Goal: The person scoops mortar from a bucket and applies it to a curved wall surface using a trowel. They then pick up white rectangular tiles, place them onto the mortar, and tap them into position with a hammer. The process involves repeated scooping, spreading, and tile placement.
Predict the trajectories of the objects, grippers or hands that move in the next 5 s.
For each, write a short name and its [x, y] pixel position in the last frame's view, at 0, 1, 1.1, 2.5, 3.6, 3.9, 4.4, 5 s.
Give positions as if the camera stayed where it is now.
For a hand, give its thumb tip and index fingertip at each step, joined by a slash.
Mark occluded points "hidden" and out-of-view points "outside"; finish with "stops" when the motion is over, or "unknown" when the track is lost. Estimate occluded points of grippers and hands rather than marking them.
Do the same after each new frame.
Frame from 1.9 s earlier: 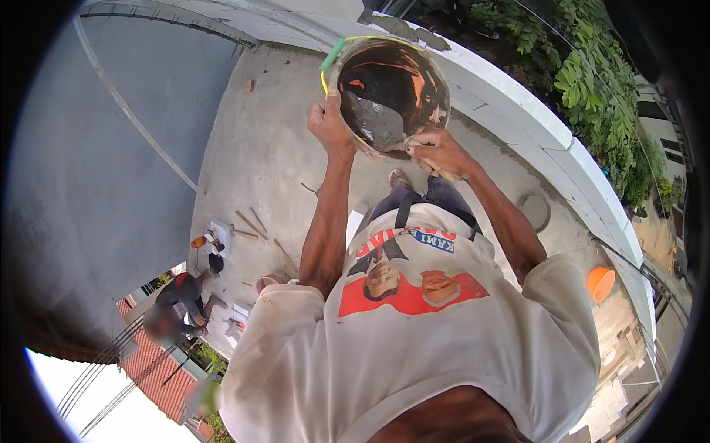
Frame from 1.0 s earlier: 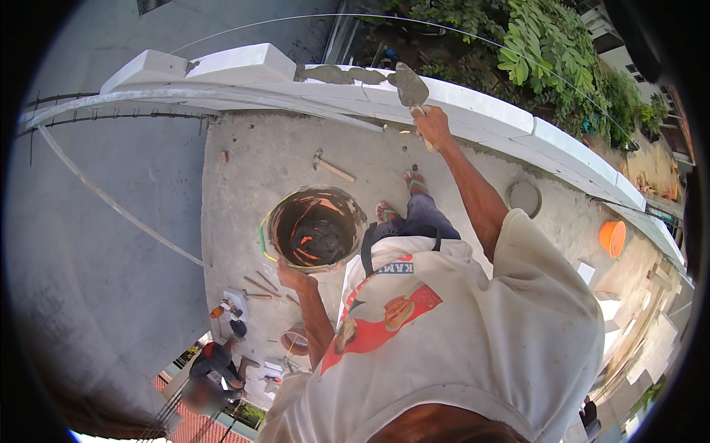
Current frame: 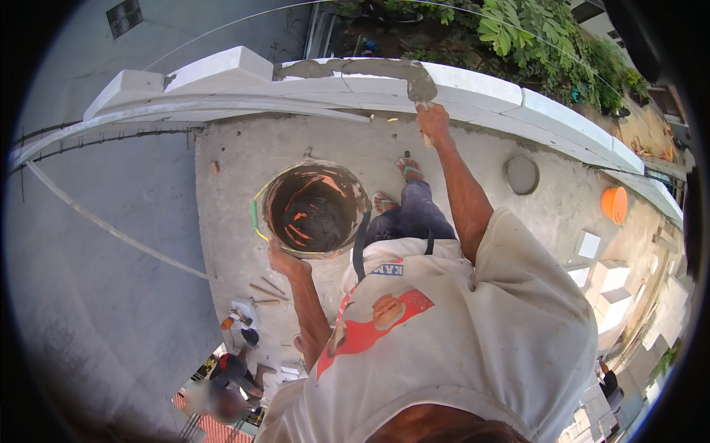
mortar-stained orange bucket with green handle grip: [314, 209] [339, 156] [340, 152] [326, 191] [344, 157] [333, 157] [296, 188] [303, 186]
trowel with wooden handle: [422, 93] [348, 144] [352, 142] [466, 98] [455, 132] [372, 143] [315, 174] [313, 211]
left hand: [271, 237]/[278, 232] [289, 151]/[289, 170] [288, 150]/[287, 168] [282, 209]/[290, 206] [294, 178]/[300, 182] [282, 172]/[288, 188] [244, 210]/[252, 223] [253, 210]/[260, 223]
right hand: [416, 105]/[419, 112] [370, 164]/[370, 160] [371, 164]/[373, 161] [484, 131]/[481, 118] [464, 161]/[464, 157] [384, 157]/[382, 147] [347, 180]/[336, 170] [340, 220]/[341, 216]

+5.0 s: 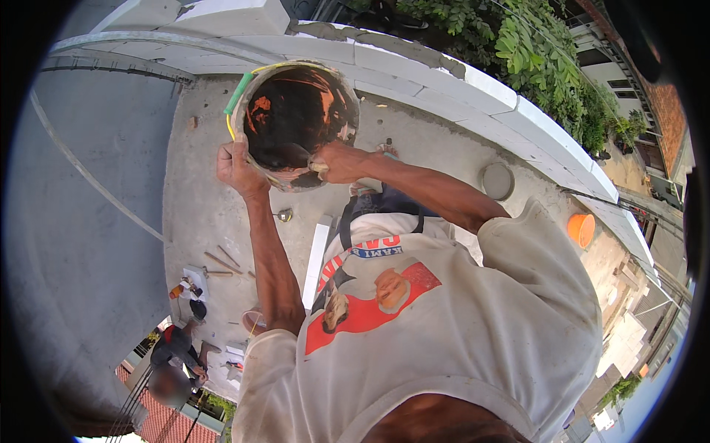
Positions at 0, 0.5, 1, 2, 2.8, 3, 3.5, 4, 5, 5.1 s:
mortar-stained orange bucket with green handle grip: [296, 123] [293, 148] [284, 239] [289, 262] [285, 240] [289, 234] [298, 188] [307, 190] [319, 194] [319, 194]
trowel with wooden handle: [295, 159] [339, 118] [302, 56] [269, 34] [277, 28] [290, 30] [315, 146] [325, 182] stops
white rectangular block: [317, 260] [317, 260] [317, 260] [317, 260] [317, 260] [317, 260] [317, 260] [317, 260] [321, 353] [320, 357]
left hand: [238, 137]/[242, 154] [248, 174]/[255, 172] [264, 276]/[267, 266] [284, 300]/[286, 294] [282, 285]/[284, 277] [283, 282]/[283, 272] [310, 211]/[311, 214] [328, 202]/[331, 203] [408, 228]/[403, 237] [403, 229]/[398, 238]
right hand: [321, 173]/[323, 171] [356, 140]/[357, 143] [297, 74]/[297, 77] [237, 64]/[253, 59] [251, 59]/[258, 57] [253, 53]/[263, 51] [323, 159]/[324, 156] [325, 166]/[311, 165] [312, 276]/[296, 274] [316, 275]/[298, 273]

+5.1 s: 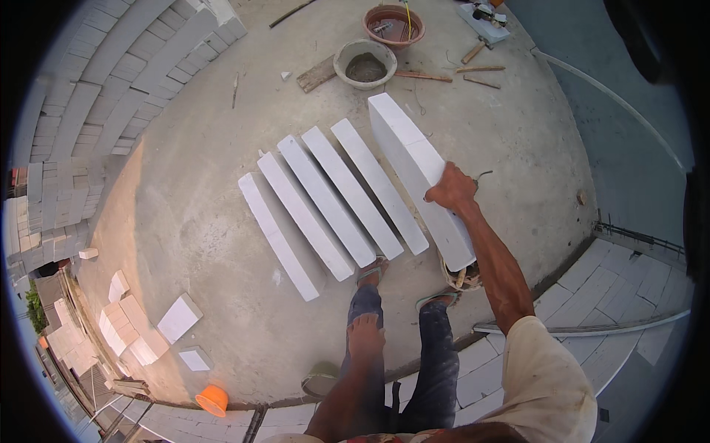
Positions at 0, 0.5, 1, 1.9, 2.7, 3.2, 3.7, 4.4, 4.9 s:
white rectangular block: [420, 177] [437, 380] [462, 412] [519, 406] [509, 406] [505, 405] [509, 395] [526, 402] [502, 408]
left hand: [384, 331]/[377, 316] [421, 352]/[440, 358] [467, 400]/[454, 400] [539, 399]/[527, 403] [539, 395]/[527, 397] [540, 396]/[526, 397] [537, 393]/[521, 389] [511, 399]/[509, 381] [436, 372]/[451, 341]
right hand: [434, 199]/[451, 175] outside/[478, 421] outside outside outside outside outside outside [448, 396]/[438, 400]

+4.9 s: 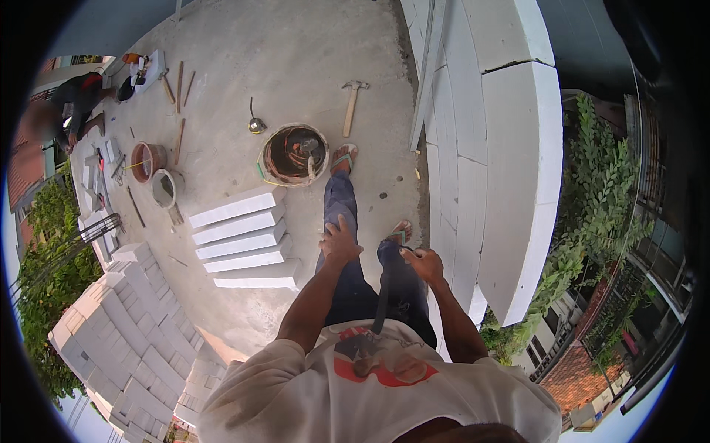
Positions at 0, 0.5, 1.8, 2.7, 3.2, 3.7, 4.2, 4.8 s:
claw hammer with wooden handle: [352, 106] [352, 106] [426, 208] [474, 151] [465, 140] [407, 282] [455, 264] [459, 345]
left hand: [360, 249]/[339, 220] [338, 230]/[322, 211] [486, 68]/[535, 52] [507, 72]/[547, 86] [504, 70]/[544, 84] [507, 175]/[558, 194] [504, 221]/[543, 247] [502, 220]/[540, 242]
right hand: [403, 251]/[409, 259] [348, 132]/[366, 127] [405, 228]/[424, 222] [450, 165]/[467, 159] [436, 160]/[451, 162] [407, 267]/[402, 266] [453, 261]/[454, 257] [456, 332]/[455, 330]

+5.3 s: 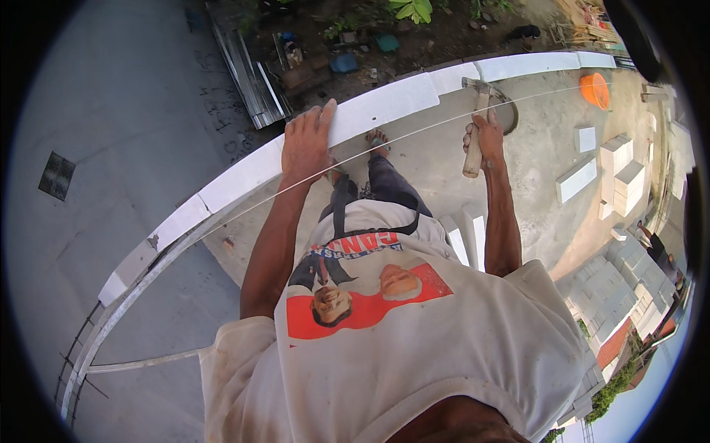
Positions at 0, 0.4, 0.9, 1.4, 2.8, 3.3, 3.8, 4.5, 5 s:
claw hammer with wooden handle: [479, 122] [474, 120] [474, 124] [473, 129] [303, 160] [383, 147] [381, 133] [400, 128] [510, 95]
left hand: [330, 146]/[332, 102] [327, 149]/[330, 103] [327, 150]/[331, 104] [332, 142]/[333, 101] [226, 196]/[206, 175] [262, 179]/[241, 152] [284, 168]/[270, 141] [281, 171]/[268, 143] [288, 191]/[268, 164]
right hand: [472, 118]/[471, 108] [468, 116]/[468, 106] [468, 122]/[464, 113] [471, 124]/[468, 103] [336, 167]/[300, 152] [408, 161]/[390, 128] [406, 153]/[391, 127] [420, 154]/[419, 130] [502, 103]/[514, 91]

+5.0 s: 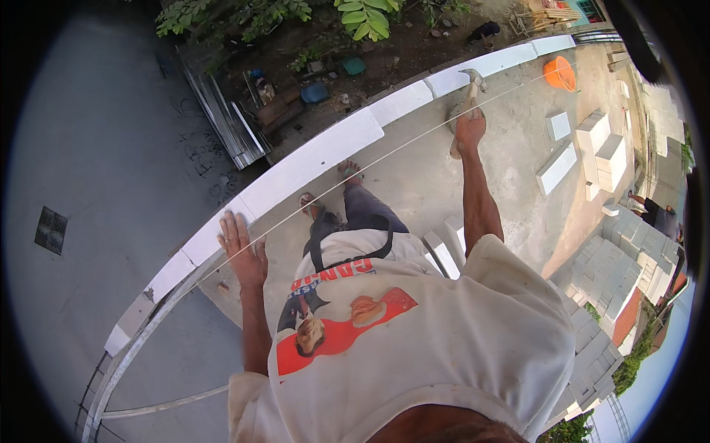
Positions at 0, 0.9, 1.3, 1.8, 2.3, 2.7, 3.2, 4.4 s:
mortar-stained orange bucket with green handle grip: hidden [353, 263] [353, 263] [353, 263] [351, 265] [346, 274] [382, 239] [411, 226]
trowel with wooden handle: hidden [350, 250] [350, 250] [350, 250] [345, 258] [350, 246] [455, 188] [459, 123]
claw hammer with wooden handle: [468, 107] [444, 93] stops
left hand: [263, 237]/[240, 214] [365, 282]/[375, 281] [403, 266]/[403, 267] [441, 235]/[430, 251] [380, 260]/[382, 248] [357, 281]/[360, 273] [380, 263]/[386, 263] [423, 244]/[426, 246]
right hand: [462, 116]/[473, 101] [448, 102]/[463, 94] [415, 200]/[422, 200] [375, 238]/[367, 233] [360, 251]/[357, 247] [371, 239]/[363, 231] [469, 194]/[472, 185] [461, 132]/[464, 133]

